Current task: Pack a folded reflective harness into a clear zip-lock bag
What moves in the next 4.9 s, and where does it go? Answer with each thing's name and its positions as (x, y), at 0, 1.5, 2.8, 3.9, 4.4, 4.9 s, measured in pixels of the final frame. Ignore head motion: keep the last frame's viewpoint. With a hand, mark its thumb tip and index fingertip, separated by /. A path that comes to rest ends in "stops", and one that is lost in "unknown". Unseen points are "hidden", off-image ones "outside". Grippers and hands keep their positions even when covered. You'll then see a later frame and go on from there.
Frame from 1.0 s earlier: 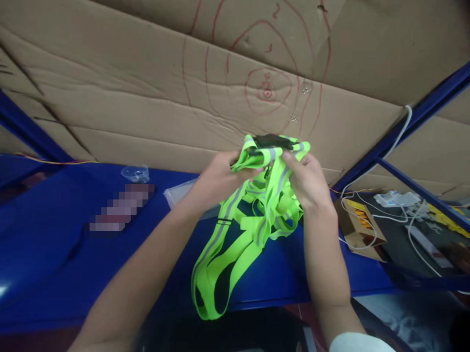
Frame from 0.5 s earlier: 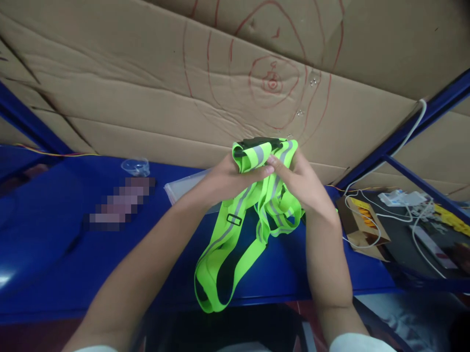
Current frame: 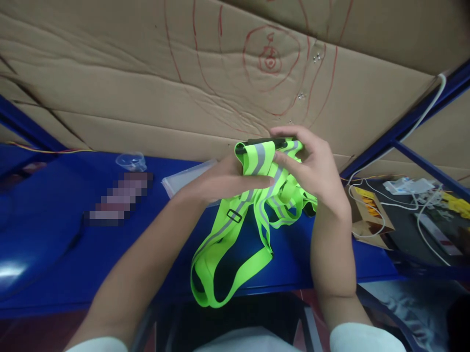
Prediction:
neon green reflective harness: (253, 188) (241, 202) (247, 190) (263, 181) (263, 179) (265, 171)
left hand: (278, 179)/(282, 151) (265, 194)/(270, 188) (277, 191)/(280, 193) (279, 196)/(280, 187) (272, 169)/(261, 188) (268, 172)/(265, 179)
right hand: (267, 153)/(266, 136) (241, 183)/(238, 147) (251, 188)/(247, 163) (280, 158)/(271, 141) (282, 160)/(276, 135) (278, 152)/(271, 133)

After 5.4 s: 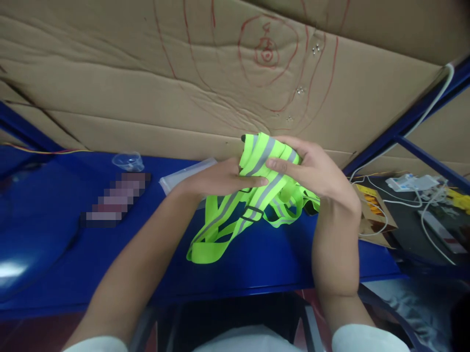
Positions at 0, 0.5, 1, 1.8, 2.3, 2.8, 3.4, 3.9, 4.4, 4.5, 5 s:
neon green reflective harness: (257, 176) (261, 175) (249, 181) (266, 167) (249, 177) (247, 174) (257, 171) (274, 163) (269, 167) (268, 166) (264, 174)
left hand: (271, 183)/(274, 169) (270, 195)/(273, 182) (263, 181)/(263, 177) (276, 193)/(275, 180) (272, 189)/(272, 185) unknown
right hand: (262, 162)/(256, 149) (267, 142)/(267, 153) (252, 151)/(245, 142) (270, 134)/(270, 147) (257, 136)/(250, 145) (242, 188)/(236, 141) (252, 151)/(258, 132) (272, 144)/(280, 125) (265, 150)/(270, 128) (264, 150)/(269, 128) (265, 154)/(268, 133)

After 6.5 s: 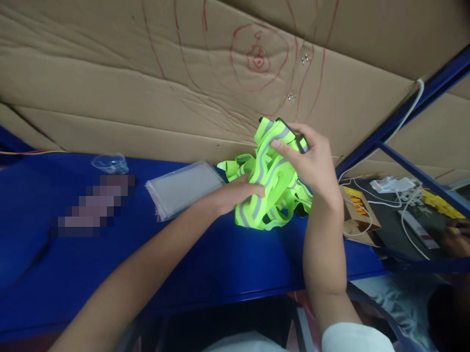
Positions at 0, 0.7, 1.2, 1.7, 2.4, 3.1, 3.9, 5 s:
neon green reflective harness: (273, 168) (257, 181) (248, 174) (266, 162) (263, 162) (236, 138) (249, 164) (245, 148)
left hand: (266, 196)/(272, 186) (263, 201)/(267, 186) (262, 200)/(261, 187) (265, 198)/(264, 185) (263, 183)/(247, 123) (242, 137)/(230, 137) (257, 174)/(249, 170) (252, 149)/(254, 133)
right hand: (269, 143)/(276, 133) (254, 144)/(239, 154) (235, 179)/(243, 169) (259, 150)/(257, 153) (264, 133)/(252, 146) (257, 127)/(248, 130) (273, 141)/(260, 140) (236, 154)/(245, 122)

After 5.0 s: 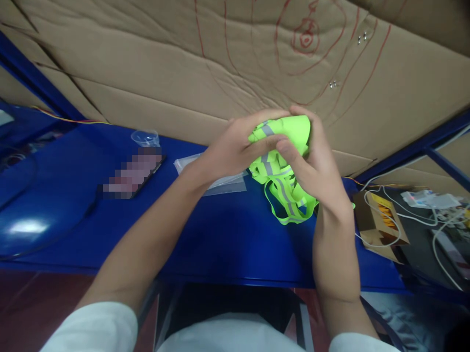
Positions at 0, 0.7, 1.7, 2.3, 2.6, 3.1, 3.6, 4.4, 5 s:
neon green reflective harness: (283, 137) (311, 150) (263, 233) (261, 233) (258, 235) (257, 238) (257, 237) (259, 235) (255, 247)
clear zip-lock bag: hidden (217, 170) (248, 198) (244, 207) (244, 205) (243, 208) (242, 208) (244, 201) (248, 206)
left hand: (292, 139)/(293, 121) (200, 176)/(214, 168) (262, 204)/(259, 199) (256, 208)/(258, 201) (256, 206)/(254, 195) (259, 211)/(251, 199) (260, 207)/(245, 200) (243, 204)/(235, 212) (245, 200)/(233, 211)
right hand: (275, 141)/(287, 108) (295, 157)/(309, 140) (259, 239)/(261, 219) (260, 243)/(260, 221) (261, 247)/(257, 224) (260, 248)/(255, 226) (267, 242)/(254, 228) (269, 241)/(257, 229) (260, 258)/(256, 235)

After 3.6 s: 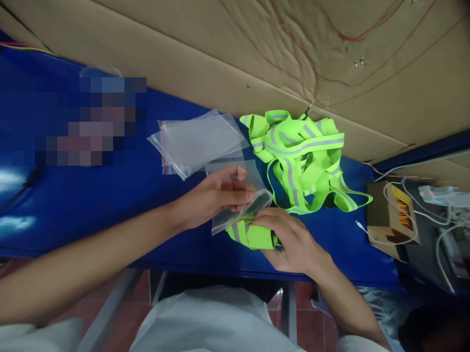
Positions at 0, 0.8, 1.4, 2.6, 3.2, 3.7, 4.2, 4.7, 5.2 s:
neon green reflective harness: (253, 234) (256, 232) (249, 245) (276, 237) (285, 196) (278, 201) (266, 205) (265, 199) (259, 211)
clear zip-lock bag: (236, 196) (240, 187) (244, 194) (234, 193) (226, 191) (222, 188) (216, 199) (214, 199) (215, 212)
left hand: (260, 199)/(241, 185) (239, 191)/(226, 201) (241, 186)/(223, 200) (243, 225)/(264, 178) (253, 212)/(262, 169) (256, 223)/(269, 184) (255, 225)/(267, 178) (261, 218)/(263, 167) (260, 237)/(273, 173)
right hand: (265, 239)/(250, 226) (268, 237)/(255, 226) (254, 257)/(252, 232) (285, 239)/(283, 214) (289, 192)/(303, 181) (280, 194)/(289, 184) (267, 204)/(277, 186) (264, 200)/(282, 190) (259, 214)/(265, 195)

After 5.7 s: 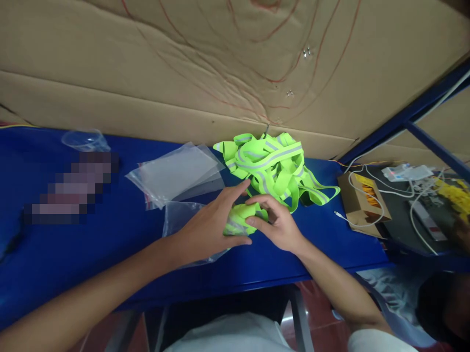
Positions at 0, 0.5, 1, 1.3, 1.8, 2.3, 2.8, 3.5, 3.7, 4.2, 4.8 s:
neon green reflective harness: (245, 219) (238, 218) (239, 212) (215, 259) (203, 262) (211, 245) (210, 242) (210, 239) (210, 240) (212, 246) (213, 251)
clear zip-lock bag: (206, 231) (208, 228) (210, 235) (205, 257) (198, 266) (206, 246) (207, 243) (207, 238) (207, 239) (209, 245) (211, 250)
left hand: (250, 241)/(249, 182) (245, 245)/(244, 179) (257, 221)/(244, 175) (254, 225)/(260, 189) (225, 210)/(229, 193) (227, 207)/(228, 216) (221, 205)/(228, 207) (219, 202)/(225, 206) (220, 205)/(226, 210) (224, 210)/(229, 216) (229, 214)/(228, 224)
right hand: (245, 222)/(246, 206) (247, 226)/(244, 210) (245, 232)/(241, 200) (236, 251)/(227, 224) (242, 225)/(234, 218) (241, 219)/(242, 219) (245, 220)/(250, 223) (249, 218)/(255, 221) (248, 221)/(253, 222) (244, 219)/(248, 222) (240, 220)/(246, 223)

